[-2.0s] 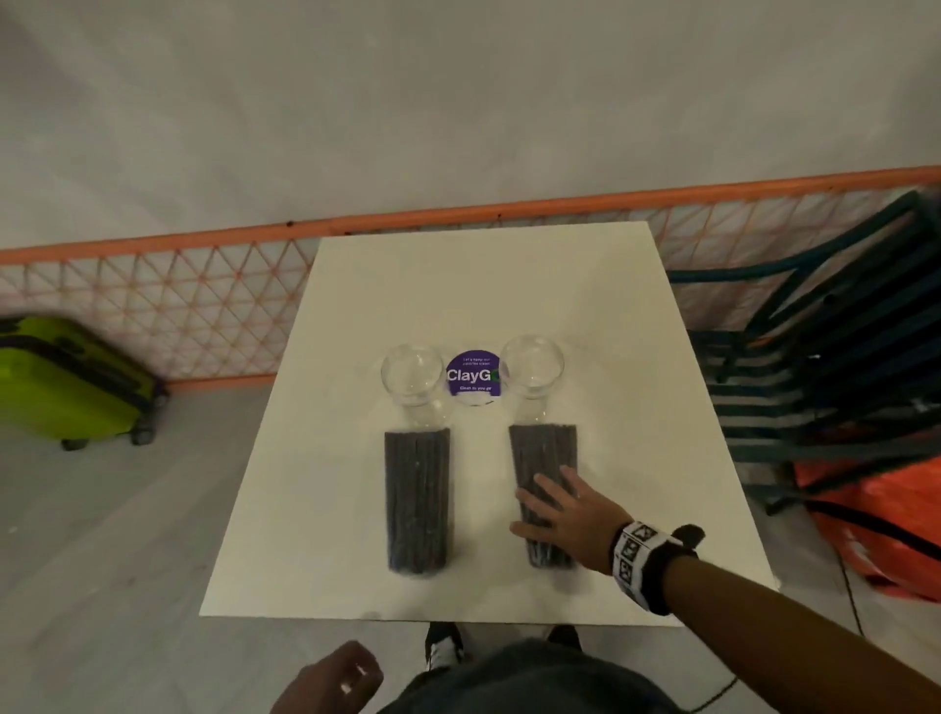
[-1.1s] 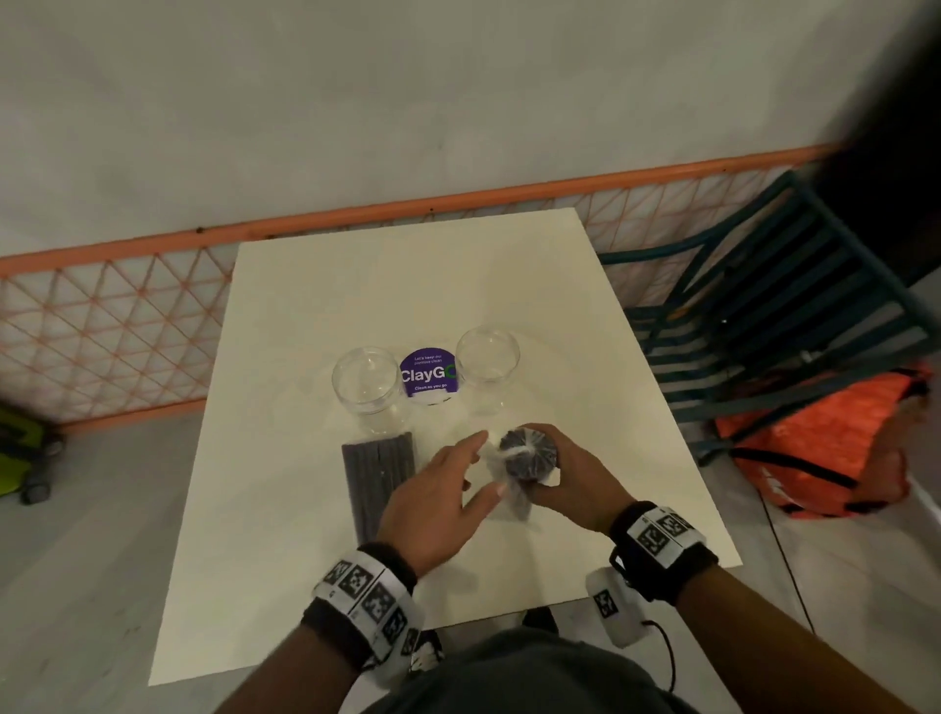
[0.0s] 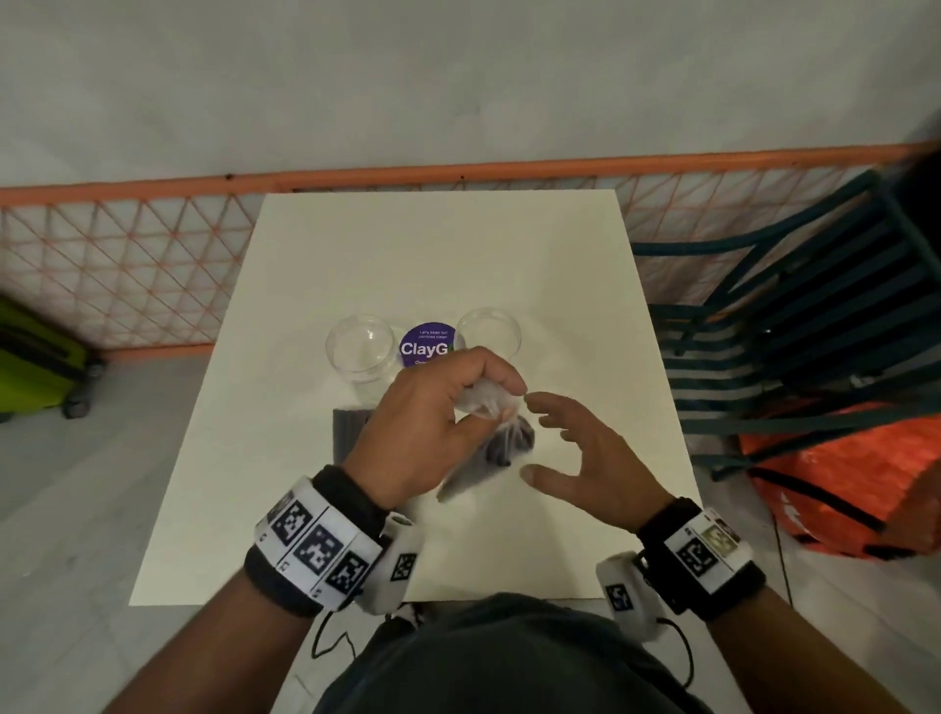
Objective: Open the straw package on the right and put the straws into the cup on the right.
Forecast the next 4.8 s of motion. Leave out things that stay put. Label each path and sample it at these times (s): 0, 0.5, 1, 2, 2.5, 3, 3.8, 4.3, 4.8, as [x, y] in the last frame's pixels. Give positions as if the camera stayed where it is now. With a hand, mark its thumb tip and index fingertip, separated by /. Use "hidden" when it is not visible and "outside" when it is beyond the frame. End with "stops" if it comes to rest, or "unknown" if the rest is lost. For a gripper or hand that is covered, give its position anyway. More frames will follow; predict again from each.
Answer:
bundle of thin black straws: [490, 456] [507, 451] [507, 468] [502, 459] [496, 467] [496, 464] [494, 449] [495, 449] [506, 440]
clear plastic straw bag: [490, 442] [499, 426] [519, 423] [499, 440] [497, 460] [498, 454] [492, 470] [491, 477] [491, 463]
left hand: [501, 410]/[519, 391] [503, 401]/[502, 363] [511, 399]/[468, 285] [506, 480]/[479, 450] [505, 501]/[481, 428] [504, 474]/[506, 452] [506, 478]/[497, 443] [486, 483]/[486, 464] [514, 513]/[500, 448]
right hand: [522, 473]/[528, 401] [479, 498]/[494, 418] [483, 468]/[509, 437] [493, 482]/[501, 432] [501, 484]/[505, 464] [490, 480]/[502, 430] [486, 493]/[502, 456] [475, 491]/[497, 433] [478, 444]/[488, 418]

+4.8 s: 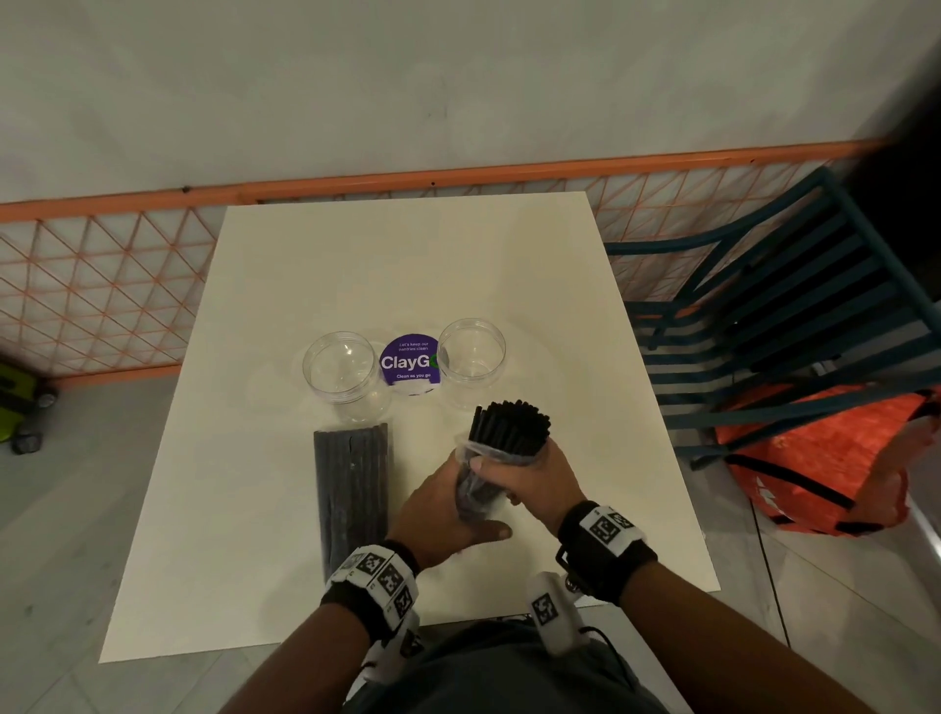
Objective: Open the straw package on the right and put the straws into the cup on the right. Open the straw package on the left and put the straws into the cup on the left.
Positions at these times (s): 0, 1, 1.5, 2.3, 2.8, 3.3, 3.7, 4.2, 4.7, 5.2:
bundle of thin black straws: [497, 453] [449, 468] [520, 262] [497, 302] [490, 334] [488, 343] stops
bundle of thick black straws: [351, 496] [351, 496] [351, 496] [351, 496] [351, 496] [351, 496] [351, 496] [351, 496] [253, 533] [39, 597]
clear plastic straw bag: [484, 478] [433, 503] [533, 234] [504, 268] [539, 254] [706, 256] [569, 425] stops
clear plastic straw bag: [351, 496] [351, 496] [351, 496] [351, 496] [351, 496] [351, 496] [351, 496] [351, 496] [253, 533] [35, 602]
left hand: [510, 529]/[492, 463] [465, 441]/[480, 467] [395, 371]/[422, 372] [409, 474]/[410, 465] [377, 500]/[373, 492] [353, 529]/[353, 520] [360, 534]/[358, 522] [348, 524]/[338, 513] [359, 550]/[330, 520] [305, 519]/[309, 521]
right hand: [471, 461]/[478, 433] [431, 452]/[404, 441] [481, 275]/[505, 255] [466, 310]/[487, 292] [483, 287]/[508, 264] [637, 269]/[628, 270] [532, 463]/[555, 483] [533, 478]/[550, 471] [386, 582]/[394, 539] [369, 526]/[382, 492]

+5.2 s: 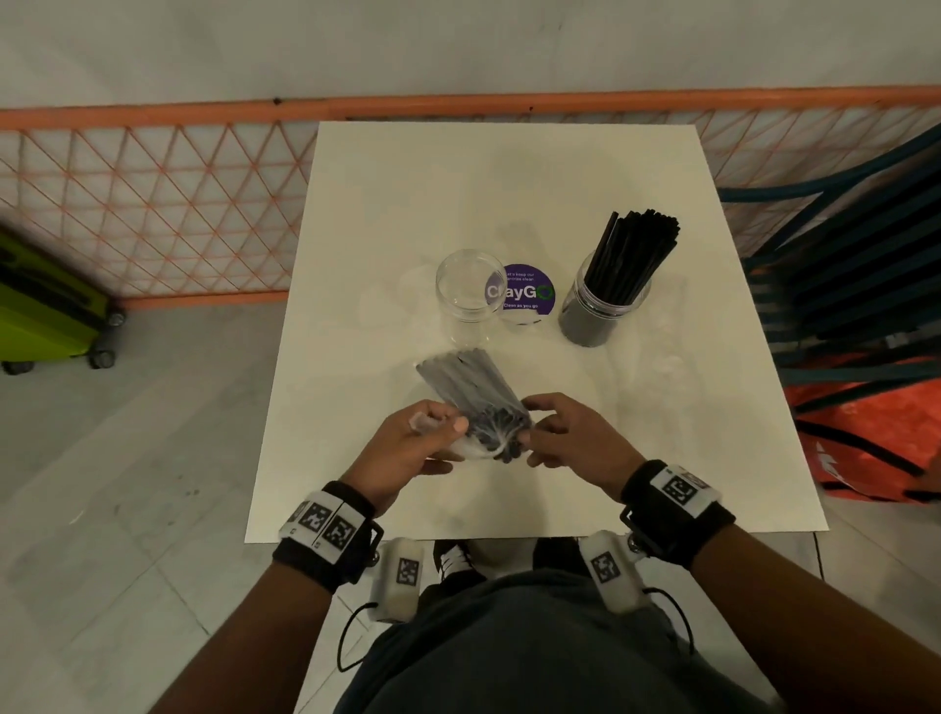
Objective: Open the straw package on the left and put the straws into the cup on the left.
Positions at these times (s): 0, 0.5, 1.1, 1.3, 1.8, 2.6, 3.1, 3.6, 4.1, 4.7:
bundle of thick black straws: [475, 402] [499, 392] [517, 362] [513, 360] [515, 371] [501, 376] [482, 384] stops
clear plastic straw bag: [472, 406] [484, 381] [510, 344] [507, 341] [511, 350] [504, 353] [481, 364] [483, 367] [486, 397] [487, 414]
left hand: [465, 422]/[463, 426] [490, 382]/[487, 358] [507, 318]/[510, 301] [515, 308]/[526, 292] [523, 313]/[537, 287] [511, 410]/[487, 357] [501, 415]/[464, 348] [502, 412]/[464, 350] [501, 411]/[452, 338] [485, 413]/[462, 368]
right hand: [520, 434]/[523, 406] [523, 411]/[521, 372] [546, 381]/[549, 310] [521, 398]/[532, 316] [519, 416]/[523, 325] [493, 397]/[499, 342] [490, 410]/[490, 358] [505, 404]/[498, 358] [504, 408]/[506, 370] [500, 411]/[495, 361]

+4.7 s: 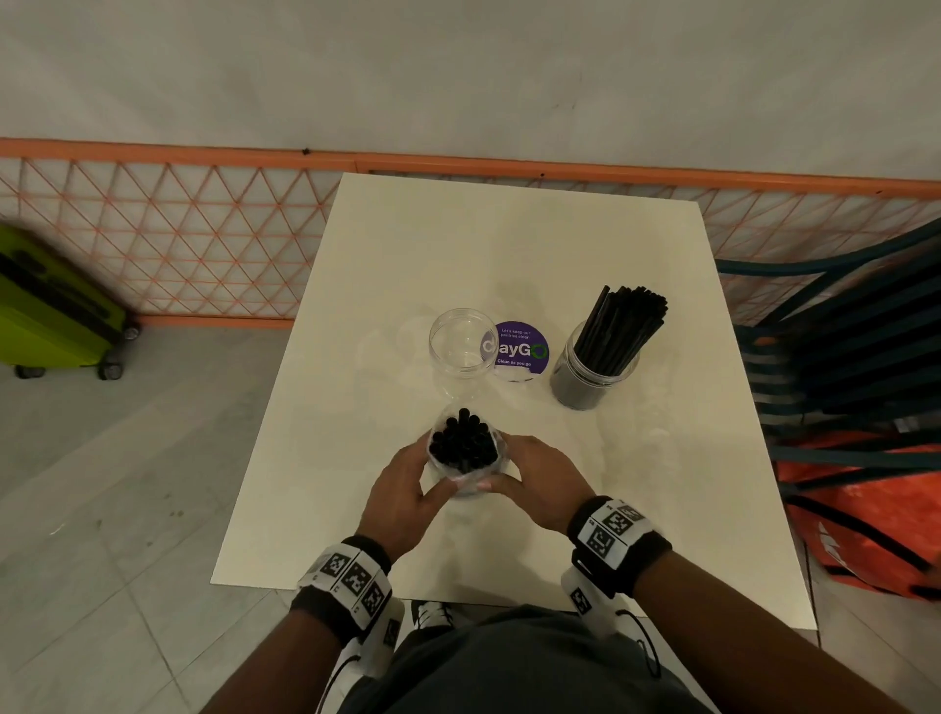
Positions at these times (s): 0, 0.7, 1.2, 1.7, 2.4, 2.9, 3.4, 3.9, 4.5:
bundle of thick black straws: [465, 446] [477, 445] [476, 446] [465, 441] [471, 447] [430, 422] [522, 250] [484, 279] [468, 335]
clear plastic straw bag: [466, 474] [468, 473] [473, 449] [463, 433] [453, 491] [397, 437] [534, 210] [486, 237] [518, 237]
left hand: [462, 475]/[445, 426] [485, 493]/[481, 447] [482, 487]/[475, 421] [478, 482]/[482, 432] [478, 472]/[490, 451] [366, 326]/[463, 384] [445, 241]/[452, 242] [389, 458]/[389, 451] [415, 460]/[415, 453]
right hand: [477, 474]/[478, 422] [447, 477]/[466, 426] [464, 431]/[467, 408] [453, 397]/[452, 380] [451, 439]/[416, 431] [415, 423]/[401, 381] [484, 241]/[516, 218] [450, 271]/[483, 250] [470, 269]/[501, 249]

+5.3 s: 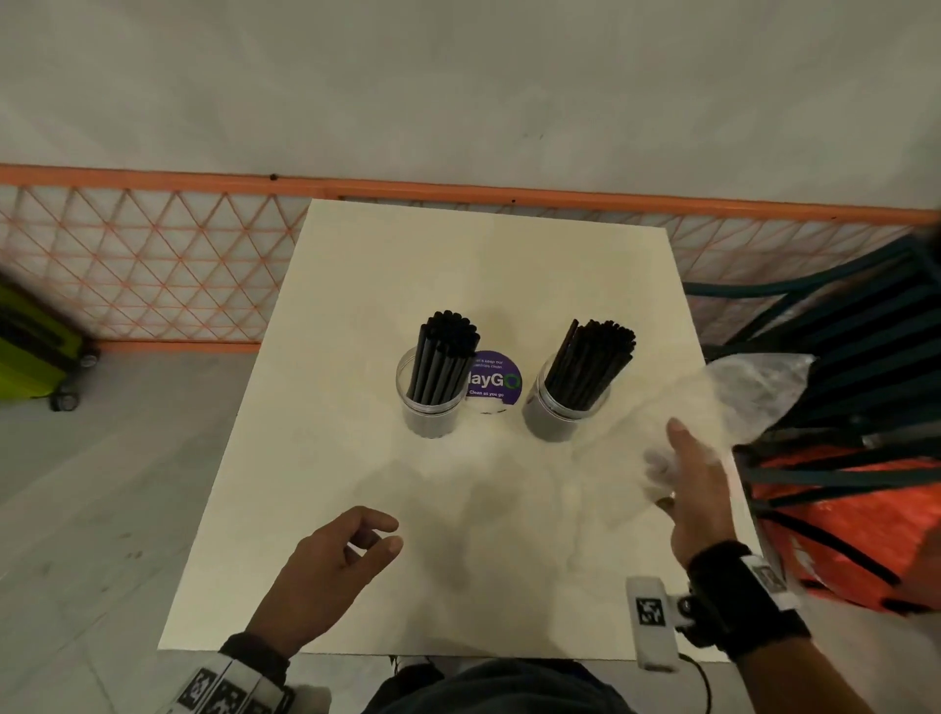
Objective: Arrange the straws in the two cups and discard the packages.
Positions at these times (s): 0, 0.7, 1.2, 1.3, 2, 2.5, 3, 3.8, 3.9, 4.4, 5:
bundle of thin black straws: [581, 375] [581, 375] [581, 375] [581, 375] [581, 375] [581, 375] [581, 375] [584, 359] [587, 361] [595, 360] [585, 372]
clear plastic straw bag: [698, 424] [577, 502] stops
left hand: [398, 541]/[396, 527] [462, 414]/[409, 364] [491, 380]/[444, 326] [484, 380]/[444, 326] [467, 376]/[443, 330] [468, 382]/[433, 313] [478, 376]/[444, 325] [631, 385]/[555, 323] [631, 384]/[574, 326] [613, 369]/[591, 339] [631, 366]/[559, 305]
right hand: [673, 419]/[662, 425] [624, 470]/[690, 466] [505, 380]/[515, 330] [468, 371]/[489, 306] [440, 373]/[470, 308] [439, 375]/[472, 307] [459, 369]/[495, 303] [610, 331]/[619, 301] [606, 334]/[610, 309] [609, 331]/[619, 304] [675, 347]/[682, 329]

